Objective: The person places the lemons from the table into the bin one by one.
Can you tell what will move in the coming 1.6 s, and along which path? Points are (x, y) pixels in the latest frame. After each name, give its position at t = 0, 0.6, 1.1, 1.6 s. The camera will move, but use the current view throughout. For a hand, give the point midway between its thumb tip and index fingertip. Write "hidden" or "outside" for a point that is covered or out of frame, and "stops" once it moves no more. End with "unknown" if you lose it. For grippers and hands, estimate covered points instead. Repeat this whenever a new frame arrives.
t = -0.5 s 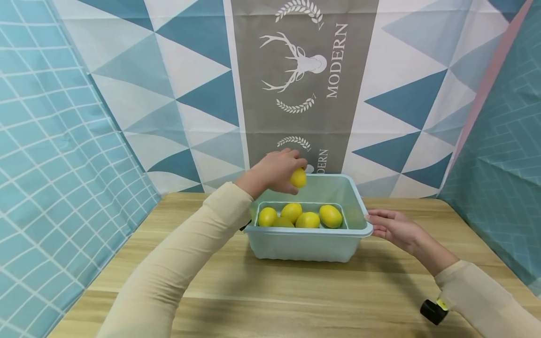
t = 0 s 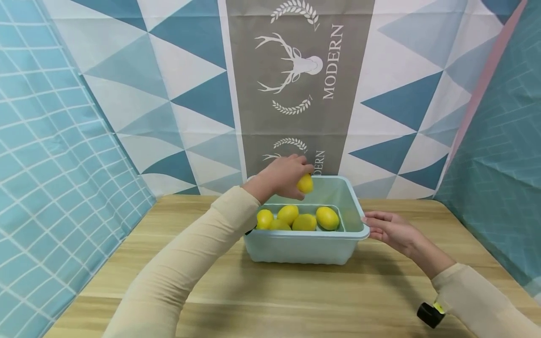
yellow lemon: (304, 183) (325, 195) (324, 221) (324, 221)
left hand: (304, 187) (324, 198) (333, 203) (320, 204)

